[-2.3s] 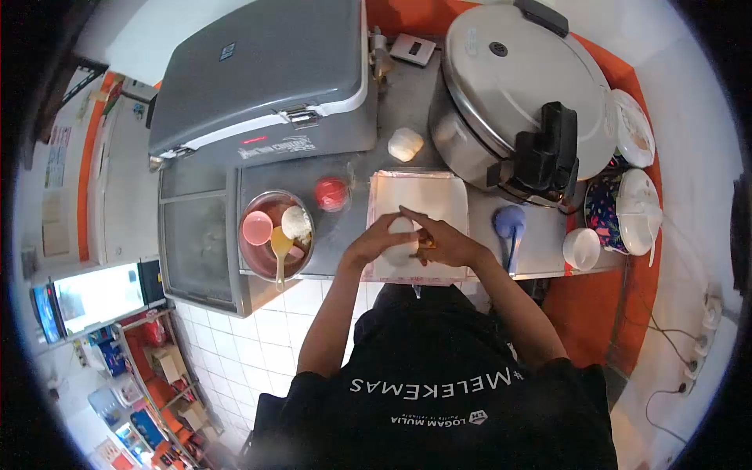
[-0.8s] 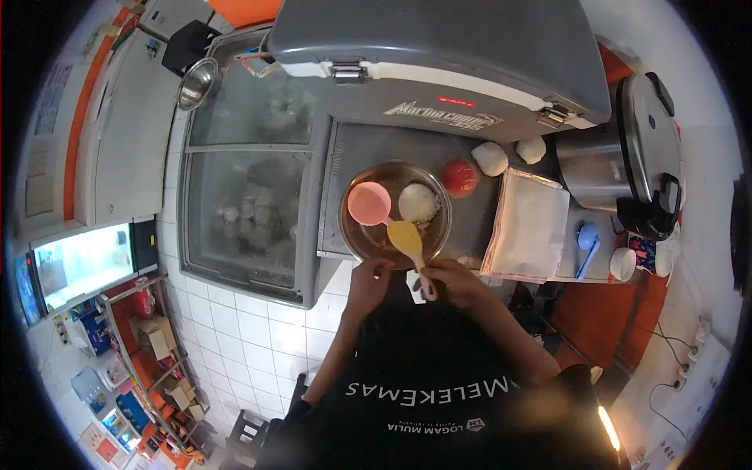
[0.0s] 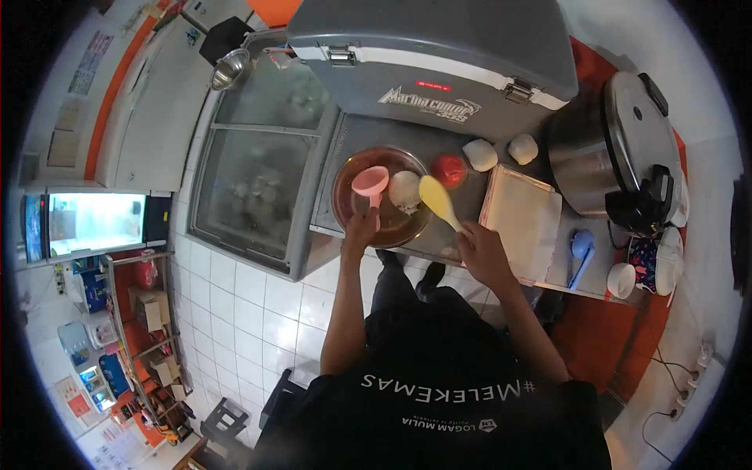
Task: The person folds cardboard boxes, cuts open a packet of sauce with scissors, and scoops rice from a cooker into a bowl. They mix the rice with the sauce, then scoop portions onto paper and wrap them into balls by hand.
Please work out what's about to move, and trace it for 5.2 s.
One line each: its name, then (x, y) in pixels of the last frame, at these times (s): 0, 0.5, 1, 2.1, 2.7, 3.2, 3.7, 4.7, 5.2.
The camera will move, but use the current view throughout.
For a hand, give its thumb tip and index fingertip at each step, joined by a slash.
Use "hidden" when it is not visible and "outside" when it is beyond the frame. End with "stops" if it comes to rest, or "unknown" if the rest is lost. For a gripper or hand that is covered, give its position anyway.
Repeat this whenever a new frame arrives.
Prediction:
pink plastic scoop: (371, 186) (316, 165) (330, 150) stops
yellow rice paddle: (439, 203) (393, 192) (386, 202) (364, 194) (379, 183) (358, 206) (371, 213) (350, 187) (346, 212)
portion of cooked rice: (405, 190) (397, 188) (396, 192) (391, 202) (388, 206) (386, 202) (385, 197) (380, 191) (376, 186)
left hand: (378, 212)/(371, 219) (316, 203)/(325, 207) (319, 185)/(329, 192) stops
right hand: (459, 235)/(461, 232) (412, 222)/(414, 215) (406, 233)/(410, 225) (379, 236)/(390, 216) (401, 215)/(404, 211) (378, 242)/(385, 230) (389, 247)/(394, 243) (364, 223)/(370, 209) (367, 240)/(373, 234)

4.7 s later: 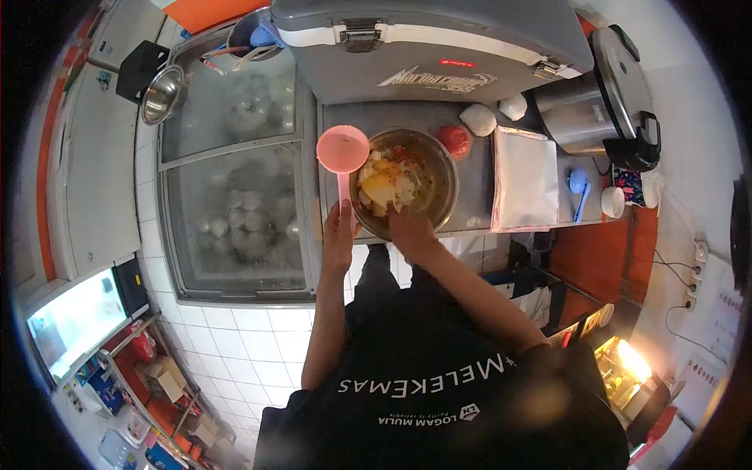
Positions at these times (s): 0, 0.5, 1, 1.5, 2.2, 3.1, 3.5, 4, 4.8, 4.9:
pink plastic scoop: (343, 157) (341, 157) (343, 156) (335, 155) (332, 152) (319, 158) (316, 152) stops
yellow rice paddle: (381, 193) (398, 226) (400, 155) (384, 193) (418, 200) (395, 135) (378, 185) (422, 149) (370, 189) (375, 187)
steel mixing bowl: (404, 184) (405, 183) (402, 182) (400, 180) (399, 178) (389, 169) (388, 157) stops
portion of cooked rice: (389, 182) (392, 179) (388, 179) (389, 179) (388, 176) (372, 174) (378, 164) stops
left hand: (346, 203)/(357, 199) (343, 202)/(355, 201) (345, 198)/(360, 200) (341, 200)/(353, 196) (336, 196)/(352, 197) (330, 203)/(342, 197) (327, 195)/(343, 191) stops
right hand: (395, 225)/(394, 206) (416, 245)/(416, 235) (421, 167)/(422, 171) (404, 220)/(406, 214) (437, 221)/(436, 218) (398, 165)/(399, 161) (397, 204)/(395, 197) (428, 150)/(432, 158) (388, 207)/(391, 203) (392, 202)/(394, 202)

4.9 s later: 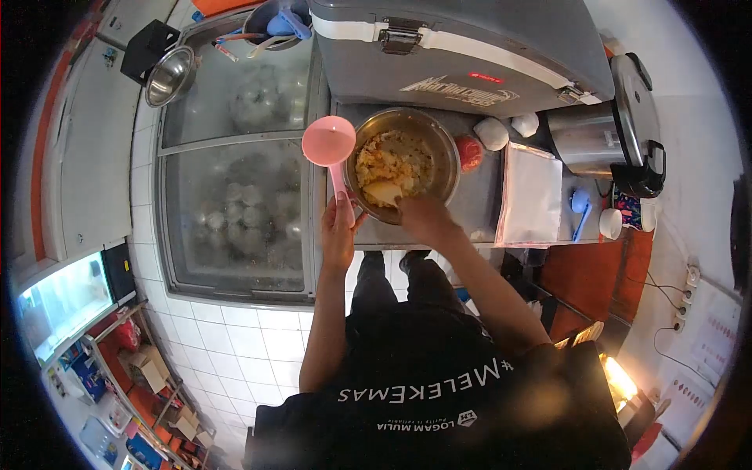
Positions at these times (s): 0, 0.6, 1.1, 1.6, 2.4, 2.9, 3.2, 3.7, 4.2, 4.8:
pink plastic scoop: (330, 149) (331, 147) (329, 148) (326, 149) (318, 146) stops
yellow rice paddle: (387, 194) (407, 180) (377, 161) (384, 195) (367, 162) (385, 193) (389, 173) (370, 153) (379, 190) (407, 159)
steel mixing bowl: (403, 164) (404, 165) (402, 162) (399, 162) (393, 158) stops
portion of cooked rice: (390, 168) (391, 163) (379, 165) (381, 166) (376, 159) (376, 161) (380, 151) (375, 151) (372, 155) (379, 146)
left hand: (339, 195)/(352, 191) (340, 195)/(354, 191) (337, 195)/(354, 192) (335, 193)/(350, 190) (329, 191)/(345, 184) stops
right hand: (403, 211)/(405, 210) (430, 200)/(427, 194) (387, 197)/(390, 180) (407, 218)/(407, 215) (385, 189)/(387, 189) (411, 220)/(412, 218) (409, 195)/(412, 195) (383, 181)/(383, 169) (392, 207)/(393, 204) (423, 182)/(426, 184)

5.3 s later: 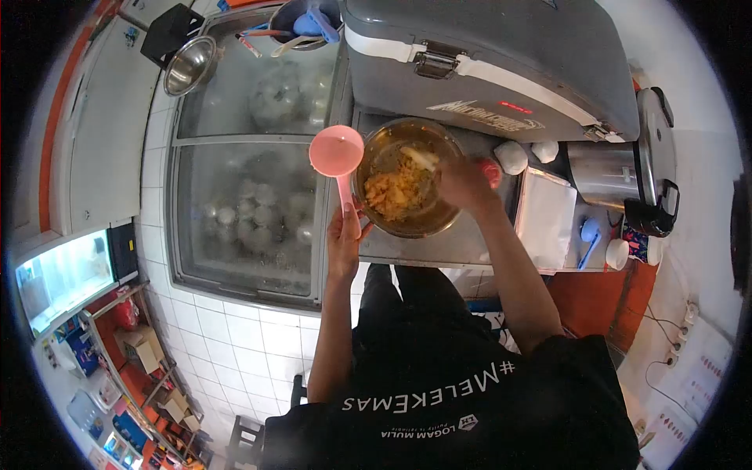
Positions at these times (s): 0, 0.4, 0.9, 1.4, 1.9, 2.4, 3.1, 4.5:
pink plastic scoop: (337, 159) (339, 160) (355, 160) (356, 159) (352, 161) (351, 159) (347, 157) (343, 158)
yellow rice paddle: (421, 159) (428, 160) (442, 210) (399, 191) (411, 216) (437, 155) (427, 165) (416, 219)
steel mixing bowl: (411, 177) (412, 178) (420, 185) (425, 185) (423, 187) (421, 185) stops
portion of cooked rice: (397, 188) (400, 189) (401, 205) (400, 184) (402, 187) (406, 181) (404, 192) (396, 195)
right hand: (431, 178)/(436, 181) (442, 180)/(443, 184) (457, 211)/(464, 214) (408, 225)/(409, 214) (431, 241)/(428, 235) (442, 179)/(440, 181) (436, 186)/(439, 184) (440, 243)/(437, 240)

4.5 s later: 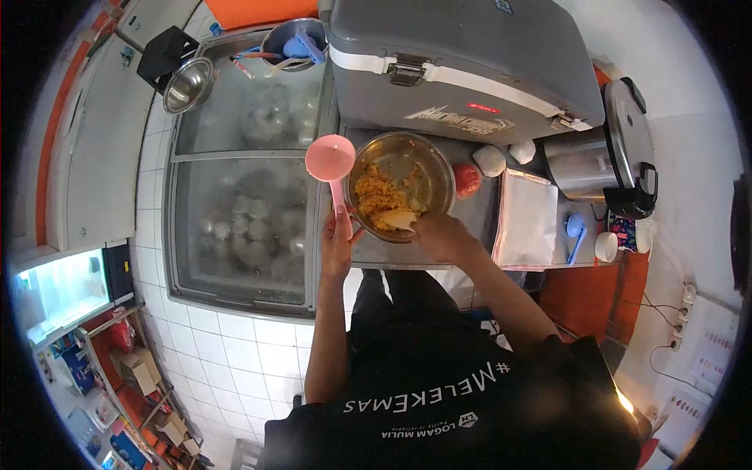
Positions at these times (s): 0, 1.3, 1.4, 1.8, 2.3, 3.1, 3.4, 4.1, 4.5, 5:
pink plastic scoop: (331, 166) (384, 186) (385, 191) (365, 179) (362, 169) (362, 170) (361, 167) (374, 169) (393, 178) (352, 158)
yellow rice paddle: (401, 219) (395, 194) (398, 193) (413, 166) (391, 214) (430, 167) (412, 207) (434, 181) (409, 187) (378, 197)
portion of cooked rice: (381, 197) (399, 182) (403, 180) (391, 193) (390, 203) (402, 207) (389, 208) (413, 175) (400, 172) (354, 150)
left hand: (337, 210)/(351, 207) (372, 203)/(366, 197) (373, 207)/(364, 202) (347, 214)/(348, 225) (348, 210)/(348, 203) (354, 212)/(353, 201) (354, 210)/(356, 202) (361, 208)/(354, 212) (378, 207)/(376, 220) (342, 202)/(346, 198)
right hand: (424, 239)/(422, 237) (394, 225)/(399, 220) (392, 226)/(396, 224) (424, 196)/(425, 194) (410, 227)/(408, 223) (445, 189)/(447, 188) (422, 207)/(427, 206) (455, 186)/(456, 192) (424, 221)/(420, 204) (395, 219)/(395, 216)

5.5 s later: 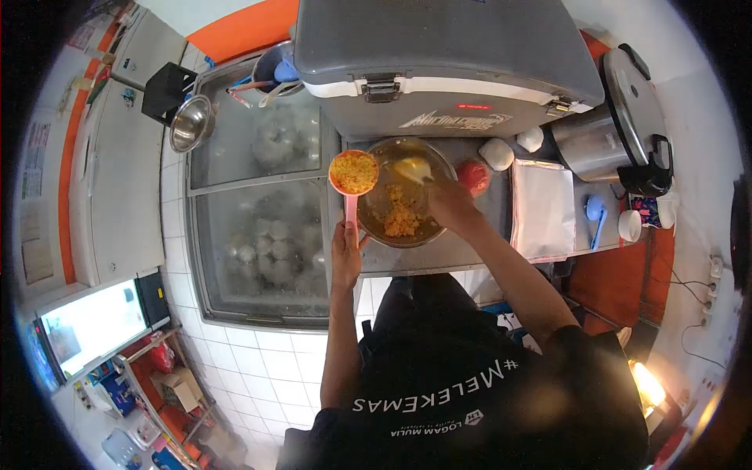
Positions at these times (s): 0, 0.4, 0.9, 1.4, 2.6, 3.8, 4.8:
pink plastic scoop: (353, 180) (352, 182) (352, 183) (357, 179) (408, 193) (357, 183) (353, 186)
yellow rice paddle: (415, 170) (419, 183) (428, 210) (389, 199) (437, 183) (388, 205) (430, 181)
portion of cooked rice: (354, 172) (353, 173) (351, 175) (358, 171) (411, 184) (358, 175) (353, 177)
left hand: (348, 223)/(357, 218) (349, 224)/(357, 217) (349, 226)/(357, 218) (350, 221)/(357, 213) (396, 230)/(398, 243) (349, 228)/(358, 221) (350, 232)/(355, 217)
right hand: (428, 202)/(432, 197) (428, 214)/(427, 208) (447, 207)/(457, 208) (400, 197)/(409, 198) (446, 216)/(442, 212) (413, 226)/(411, 222) (446, 199)/(451, 201)

